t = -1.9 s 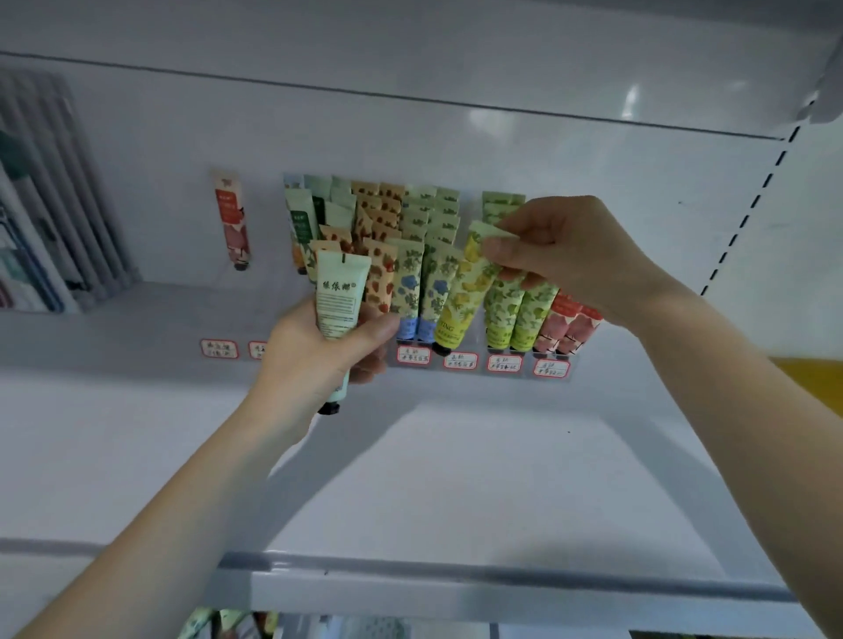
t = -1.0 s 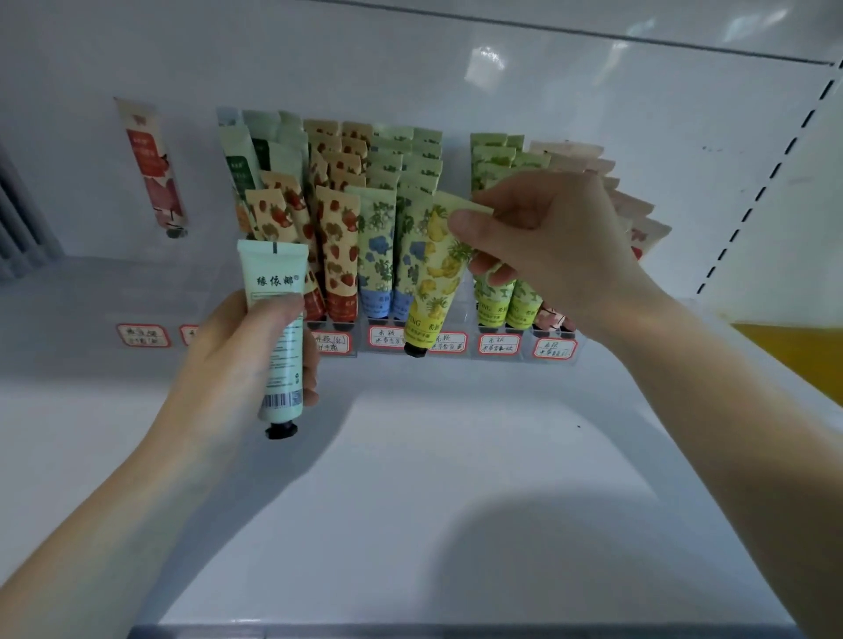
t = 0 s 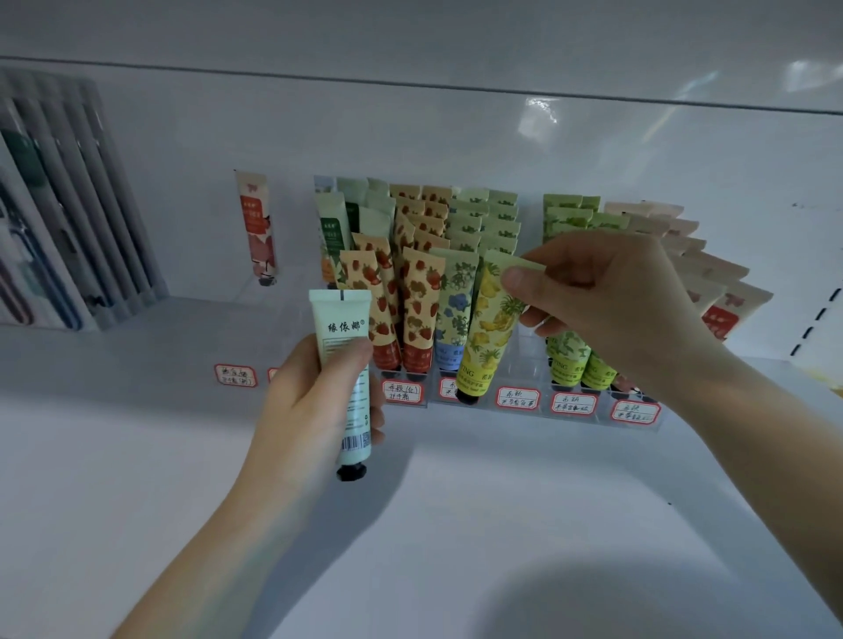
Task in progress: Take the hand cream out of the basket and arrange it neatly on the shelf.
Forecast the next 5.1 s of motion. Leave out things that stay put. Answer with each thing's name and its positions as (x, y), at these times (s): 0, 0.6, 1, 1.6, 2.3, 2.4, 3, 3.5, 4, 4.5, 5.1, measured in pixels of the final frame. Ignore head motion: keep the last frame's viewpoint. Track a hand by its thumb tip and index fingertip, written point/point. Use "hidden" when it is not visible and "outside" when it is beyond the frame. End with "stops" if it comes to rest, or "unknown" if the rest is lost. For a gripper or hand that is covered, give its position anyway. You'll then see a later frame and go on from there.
yellow lemon-print hand cream tube: (493, 325) (437, 353) (379, 362) (338, 372) (462, 357) (475, 350) (595, 220) (581, 140) (538, 200) (529, 237) (529, 229)
mint-green hand cream tube with dark green label: (346, 382) (185, 359) (77, 337) (84, 344) (137, 334) (143, 335) (316, 300) (341, 304) (339, 311) stops
left hand: (363, 337)/(374, 353) (211, 310)/(226, 327) (98, 291)/(112, 314) (106, 305)/(112, 326) (157, 292)/(168, 310) (166, 293)/(176, 307) (329, 260)/(340, 279) (353, 261)/(366, 279) (348, 268)/(358, 290) (344, 278)/(360, 289) (349, 280)/(362, 294)
right hand: (502, 267)/(506, 267) (444, 294)/(452, 297) (398, 302)/(397, 305) (369, 307)/(360, 314) (481, 285)/(484, 300) (493, 274)/(496, 292) (615, 145)/(629, 163) (619, 71)/(618, 92) (550, 148)/(553, 157) (529, 190)/(531, 189) (533, 177)/(534, 183)

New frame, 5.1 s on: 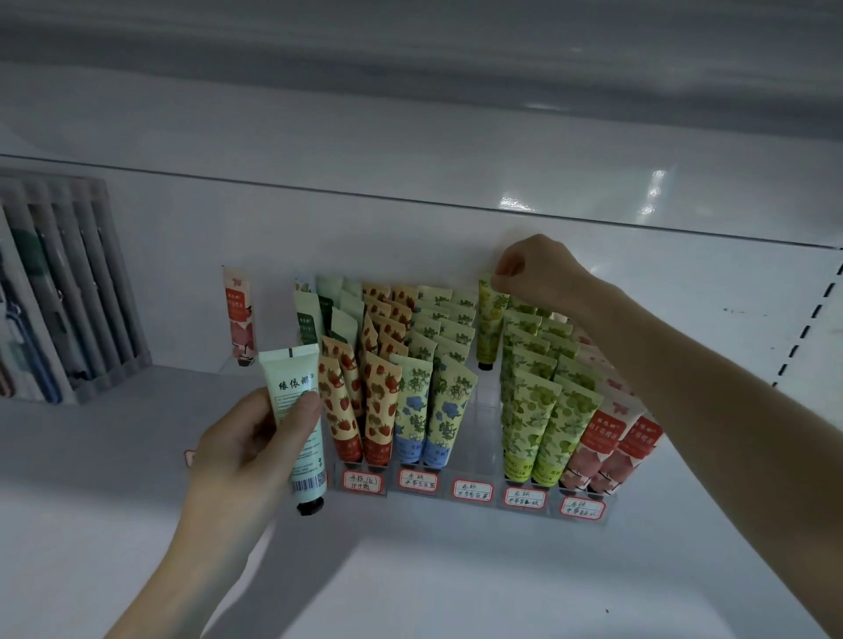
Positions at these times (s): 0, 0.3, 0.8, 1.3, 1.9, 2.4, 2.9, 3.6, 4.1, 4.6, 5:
yellow lemon-print hand cream tube: (490, 323) (491, 328) (491, 331) (491, 347) (490, 346) (490, 321) (489, 340) stops
mint-green hand cream tube with dark green label: (299, 427) (298, 428) (300, 428) (296, 430) (297, 433) (293, 433) (295, 432) (294, 434) (299, 437) (300, 439) (314, 441)
left hand: (309, 393)/(322, 404) (311, 394)/(327, 405) (313, 396)/(326, 400) (309, 396)/(326, 406) (311, 402)/(325, 409) (305, 402)/(320, 408) (307, 399)/(323, 404) (307, 401)/(319, 406) (310, 402)/(321, 412) (312, 406)/(321, 414) (323, 419)/(342, 415)
right hand: (493, 278)/(494, 282) (494, 280)/(496, 282) (495, 283)/(496, 289) (496, 306)/(504, 307) (492, 308)/(500, 299) (494, 278)/(495, 277) (492, 300)/(494, 295) (497, 293)/(496, 289) (492, 312)/(500, 310) (502, 275)/(505, 287) (495, 252)/(492, 269)

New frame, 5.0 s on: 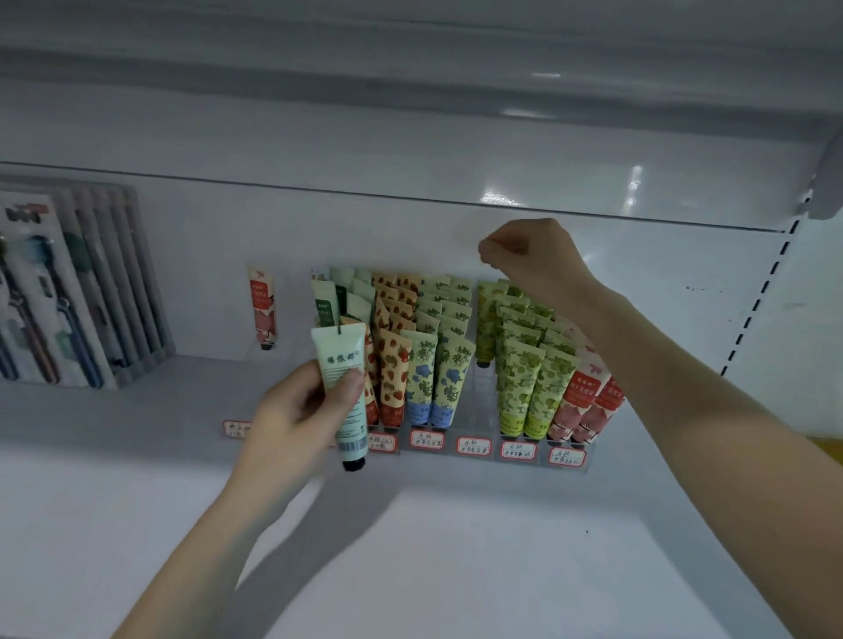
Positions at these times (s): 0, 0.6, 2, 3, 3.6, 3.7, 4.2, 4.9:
mint-green hand cream tube with dark green label: (346, 394) (285, 402) (369, 330) (379, 340) (375, 340) (373, 340) (371, 339) (373, 328)
left hand: (355, 375)/(367, 375) (240, 465)/(168, 448) (214, 497)/(215, 496) (216, 497)/(208, 503) (217, 499)/(215, 502) (216, 499)/(216, 499) (208, 497)/(217, 495) (90, 598)/(139, 572)
right hand: (487, 241)/(484, 256) (171, 383)/(180, 391) (316, 289)/(331, 291) (326, 300)/(342, 295) (336, 303)/(342, 311) (334, 305)/(341, 313) (324, 277)/(337, 287) (288, 441)/(297, 444)

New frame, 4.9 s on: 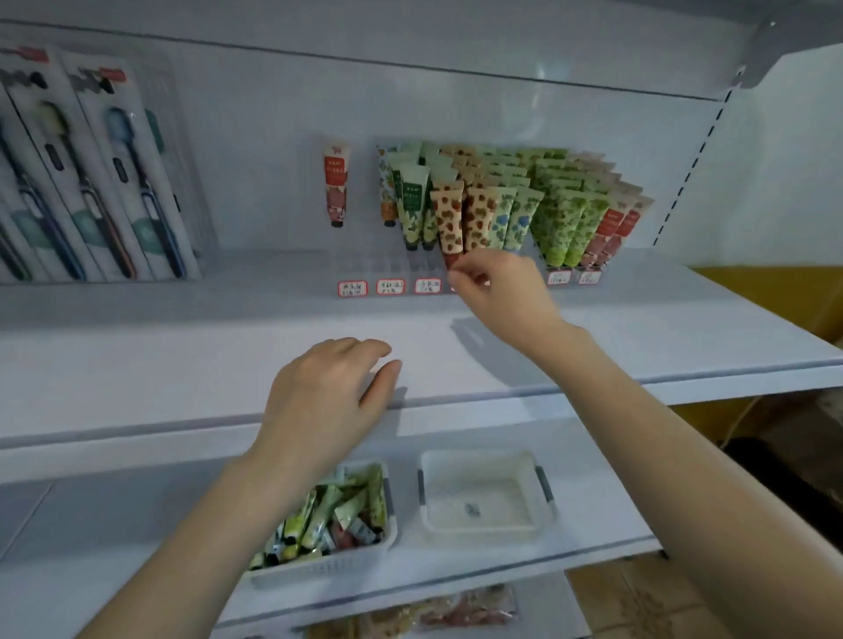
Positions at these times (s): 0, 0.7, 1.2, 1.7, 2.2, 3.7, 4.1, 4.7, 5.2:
yellow lemon-print hand cream tube: hidden (350, 513) (350, 513) (346, 527) (354, 514) (439, 480) (417, 317) (570, 212) (566, 113)
yellow-green lemon-print hand cream tube: hidden hidden hidden hidden (321, 493) (273, 469) (280, 276) (447, 219) (470, 190)
light green hand cream tube with text and barcode: hidden hidden hidden hidden hidden (222, 479) (238, 272) (418, 208) (448, 184)
left hand: (391, 359)/(383, 359) (306, 572)/(279, 567) (327, 530)/(281, 513) (315, 536)/(290, 519) (309, 516)/(304, 498) (316, 478)/(280, 454) (308, 286)/(284, 261) (462, 226)/(444, 202) (486, 195)/(472, 173)
right hand: (455, 265)/(451, 272) (401, 530)/(404, 549) (367, 512)/(367, 525) (338, 507)/(354, 519) (353, 524)/(360, 526) (475, 449)/(465, 432) (448, 286)/(441, 280) (601, 172)/(599, 169) (602, 75)/(593, 97)

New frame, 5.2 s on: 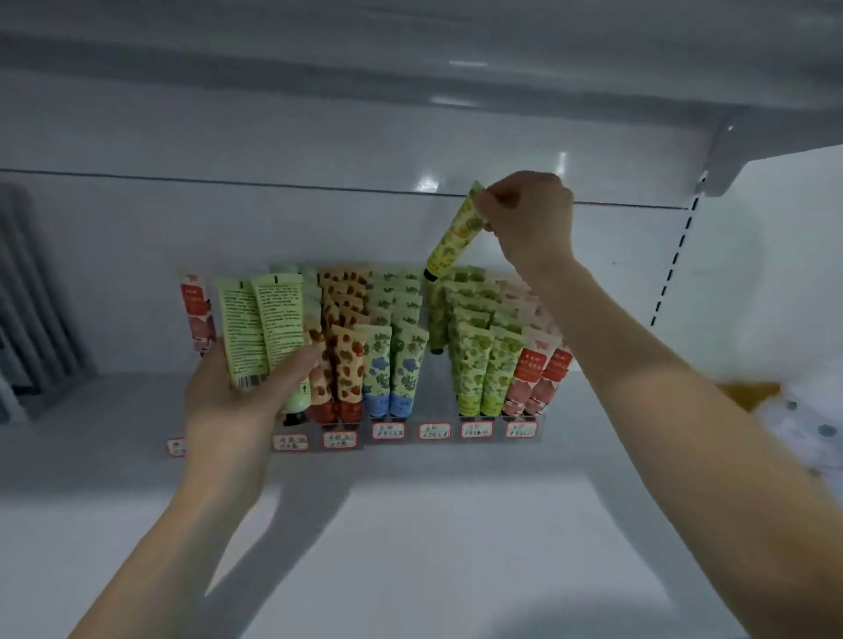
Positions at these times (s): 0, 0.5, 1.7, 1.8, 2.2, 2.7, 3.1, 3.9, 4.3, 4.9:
yellow lemon-print hand cream tube: (457, 235) (429, 292) (425, 303) (423, 305) (427, 305) (428, 256) (428, 230) (423, 297) (423, 310) (424, 306)
yellow-green lemon-print hand cream tube: (285, 344) (282, 345) (259, 346) (262, 347) (256, 347) (248, 347) (256, 347) (244, 351) (248, 354) (251, 353)
light green hand cream tube with text and barcode: (244, 340) (242, 340) (218, 342) (220, 343) (215, 345) (208, 345) (216, 343) (202, 349) (207, 352) (212, 352)
left hand: (308, 350)/(292, 321) (317, 351)/(288, 319) (280, 354)/(267, 329) (288, 355)/(269, 328) (289, 356)/(268, 331) (272, 353)/(261, 333) (278, 353)/(267, 332) (266, 356)/(257, 338) (269, 359)/(262, 342) (279, 357)/(270, 347)
right hand: (492, 193)/(493, 216) (432, 244)/(439, 252) (425, 253)/(429, 260) (415, 255)/(426, 257) (417, 268)/(429, 263) (440, 211)/(438, 214) (446, 175)/(445, 182) (430, 250)/(434, 254) (421, 265)/(425, 266) (424, 271)/(435, 270)

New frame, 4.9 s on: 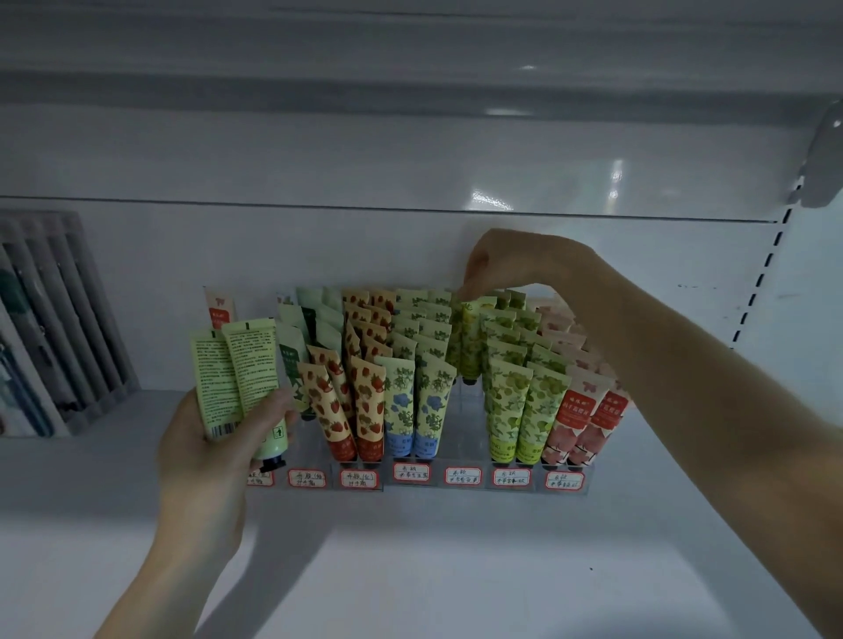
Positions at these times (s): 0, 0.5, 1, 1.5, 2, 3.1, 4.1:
yellow-green lemon-print hand cream tube: (258, 390) (257, 392) (253, 395) (257, 396) (278, 395) (412, 343) (467, 329)
light green hand cream tube with text and barcode: (216, 389) (214, 392) (211, 395) (214, 397) (235, 391) (360, 348) (297, 387)
left hand: (288, 395)/(278, 382) (286, 398)/(268, 377) (274, 399)/(262, 381) (275, 402)/(258, 372) (301, 405)/(283, 365) (422, 381)/(398, 339) (322, 382)/(327, 403)
right hand: (456, 295)/(469, 293) (472, 289)/(478, 285) (484, 282)/(469, 279) (477, 281)/(460, 277) (480, 279)/(462, 276) (421, 286)/(423, 300) (474, 282)/(477, 293)

